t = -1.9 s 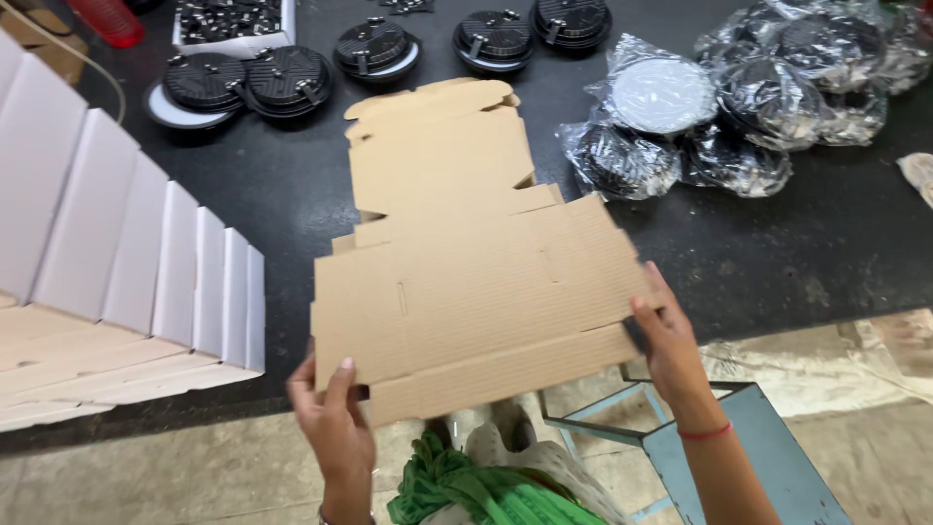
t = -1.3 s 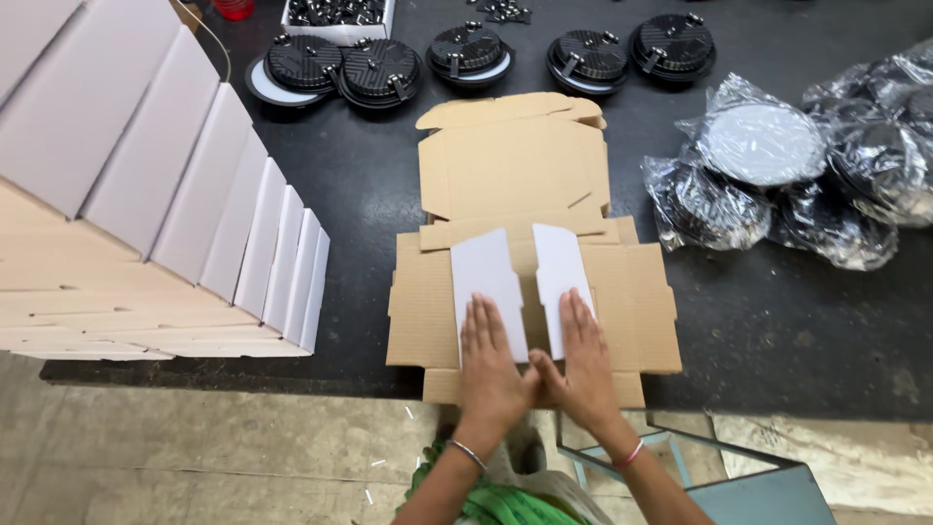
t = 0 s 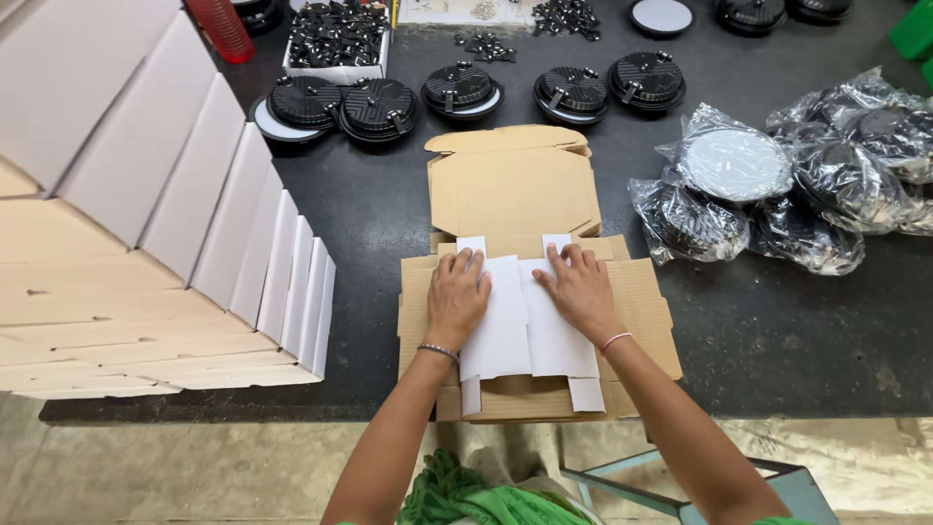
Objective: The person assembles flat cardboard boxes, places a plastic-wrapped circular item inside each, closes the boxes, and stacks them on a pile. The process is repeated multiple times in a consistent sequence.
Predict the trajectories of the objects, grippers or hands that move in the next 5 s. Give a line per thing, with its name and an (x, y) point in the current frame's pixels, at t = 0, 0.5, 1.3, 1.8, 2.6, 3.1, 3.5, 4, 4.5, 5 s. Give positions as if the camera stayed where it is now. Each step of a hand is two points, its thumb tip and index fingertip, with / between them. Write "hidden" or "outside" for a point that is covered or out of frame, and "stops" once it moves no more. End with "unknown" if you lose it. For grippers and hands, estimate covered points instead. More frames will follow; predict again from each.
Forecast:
white and brown folding cardboard box: (518, 270) (521, 274) (523, 276) (525, 272) (538, 264) (534, 266) (526, 264) (520, 263) stops
left hand: (487, 274)/(480, 253) (433, 223)/(459, 248) (478, 400)/(477, 367) (384, 296)/(399, 279) (439, 246)/(452, 254) (479, 278)/(455, 269) (485, 296)/(451, 293) (447, 289)/(441, 283) (446, 275)/(444, 269) (450, 315)/(436, 291)
right hand: (538, 274)/(551, 248) (616, 227)/(589, 253) (533, 439)/(531, 406) (556, 380)/(544, 371) (555, 391)/(509, 362) (531, 390)/(509, 371) (532, 392)/(532, 378) (524, 390)/(526, 381) (521, 386)/(519, 380) (516, 385)/(515, 378)

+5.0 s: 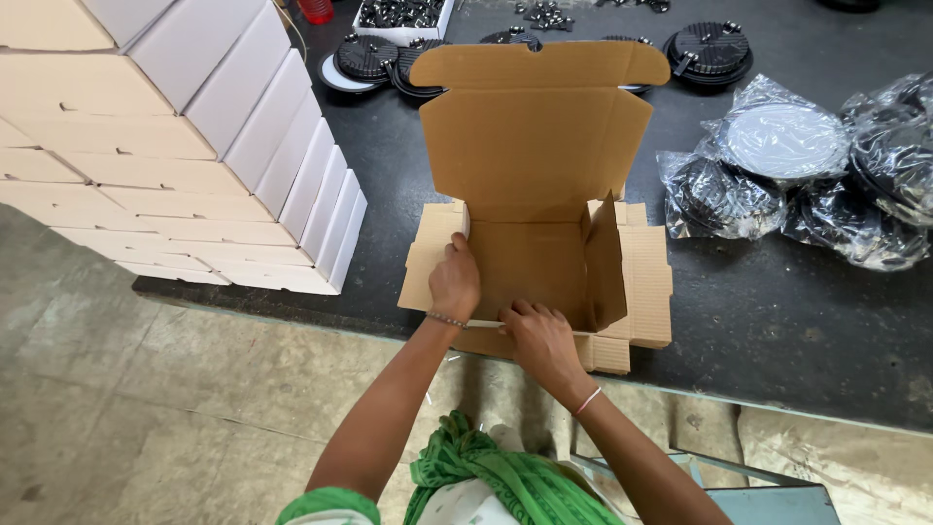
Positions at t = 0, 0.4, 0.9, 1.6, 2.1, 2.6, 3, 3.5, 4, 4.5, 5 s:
plastic-wrapped round black and white light: (784, 140) (784, 140) (784, 140) (784, 140) (784, 140) (784, 140) (784, 140) (784, 140) (780, 140) (830, 121) (520, 257)
left hand: (464, 263)/(454, 239) (466, 268)/(457, 228) (604, 323)/(600, 217) (548, 244)/(567, 216) (576, 254)/(607, 219) (471, 243)/(470, 231) (471, 253)/(463, 230) (454, 247)/(451, 236) (456, 245)/(449, 238) (462, 245)/(460, 240) (471, 250)/(465, 206)
right hand: (506, 328)/(507, 321) (661, 247)/(657, 237) (642, 250)/(608, 250) (572, 282)/(605, 255) (593, 280)/(612, 282) (596, 268)/(610, 262) (588, 263)/(604, 261) (634, 228)/(651, 218) (808, 162)/(807, 127) (810, 175)/(843, 150) (541, 270)/(572, 252)

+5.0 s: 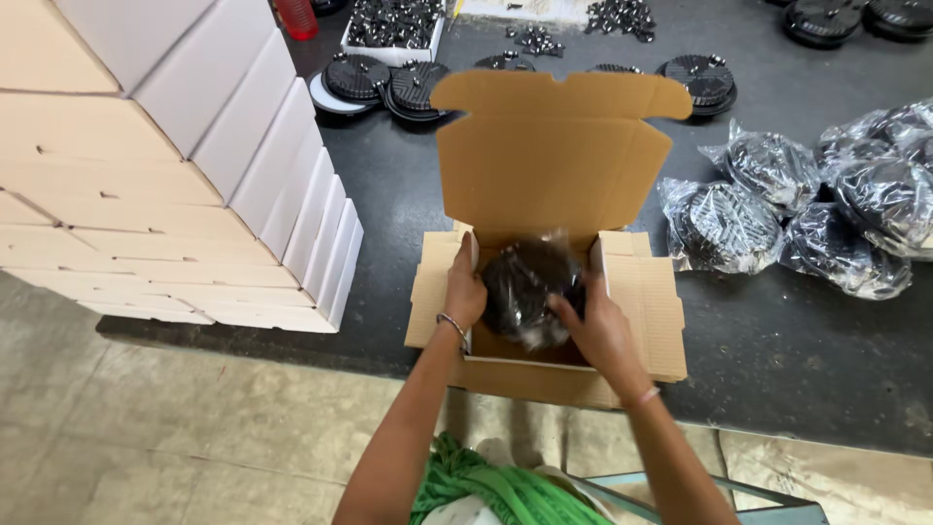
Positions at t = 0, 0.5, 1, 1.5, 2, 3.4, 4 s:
white and brown folding cardboard box: (539, 226) (548, 239) (540, 263) (538, 306) (553, 277) (559, 222) (564, 228)
left hand: (472, 278)/(465, 233) (467, 179)/(421, 143) (467, 240)/(481, 201) (477, 386)/(481, 315) (476, 276)/(463, 229) (491, 154)/(484, 155) (496, 158)/(492, 166)
right hand: (551, 302)/(581, 283) (646, 179)/(672, 165) (632, 256)/(627, 220) (612, 396)/(601, 324) (652, 288)/(649, 244) (661, 162)/(654, 173) (660, 187)/(659, 183)

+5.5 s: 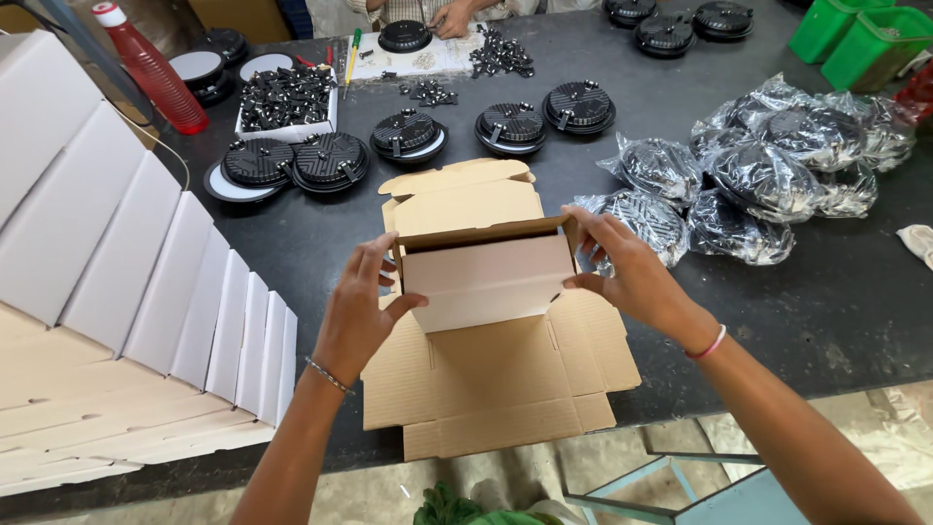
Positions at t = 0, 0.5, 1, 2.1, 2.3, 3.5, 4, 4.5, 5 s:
white and brown folding cardboard box: (487, 274) (488, 268) (491, 283) (204, 107) (105, 60) outside outside outside outside
left hand: (428, 301)/(395, 237) (420, 281)/(408, 264) (450, 302)/(409, 253) outside outside outside outside outside outside
right hand: (566, 287)/(566, 210) (568, 258)/(561, 229) (612, 248)/(592, 241) (404, 70)/(375, 83) outside/(295, 18) (188, 94)/(185, 94) (84, 23)/(83, 37) (78, 26)/(58, 16) (186, 17)/(180, 49)

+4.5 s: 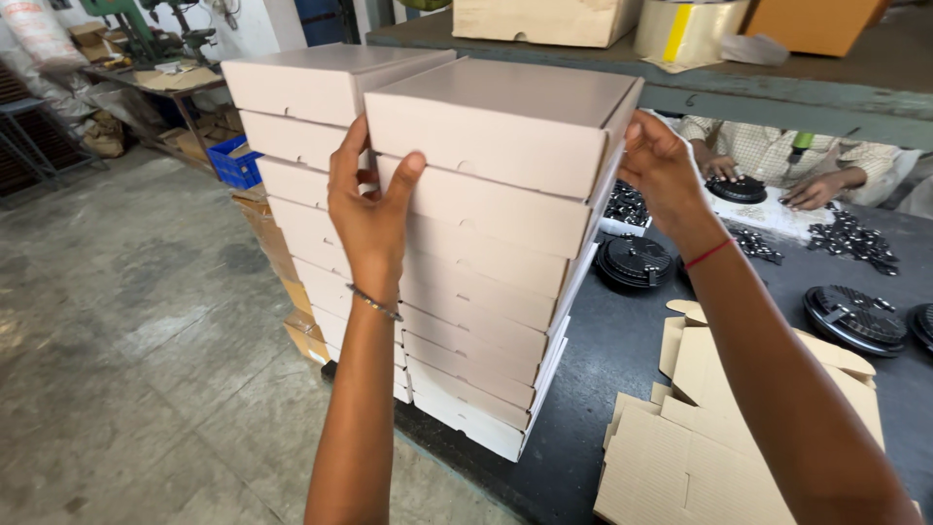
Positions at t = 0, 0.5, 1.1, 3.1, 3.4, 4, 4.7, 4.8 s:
white and brown folding cardboard box: (499, 120) (540, 164) stops
white and brown folding cardboard box: (714, 437) (714, 437) (714, 437) (932, 513) outside outside (845, 519) (853, 524)
left hand: (424, 155)/(369, 115) (208, 84)/(212, 86) (238, 69)/(294, 80) (712, 453)/(700, 436) (607, 437)/(605, 423) outside (716, 431)/(698, 441) (717, 442)/(705, 422)
right hand: (630, 125)/(609, 115) (682, 136)/(646, 151) (727, 254)/(692, 292) outside outside outside outside outside/(886, 519)

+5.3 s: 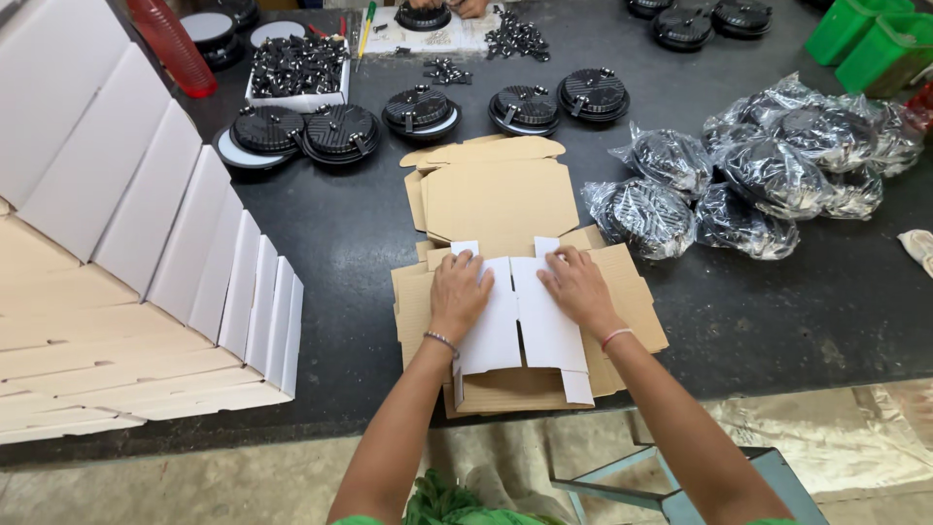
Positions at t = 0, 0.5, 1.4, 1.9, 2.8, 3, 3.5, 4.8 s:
left hand: (490, 269)/(480, 256) (408, 248)/(426, 245) (465, 395)/(476, 356) (399, 255)/(409, 249) (414, 254)/(433, 256) (447, 275)/(436, 259) (476, 290)/(447, 279) (453, 324)/(430, 281)
right hand: (540, 273)/(546, 256) (607, 243)/(587, 247) (531, 411)/(516, 380) (550, 372)/(535, 362) (547, 377)/(533, 370) (547, 380)/(524, 367) (519, 392)/(517, 367) (537, 371)/(532, 353)

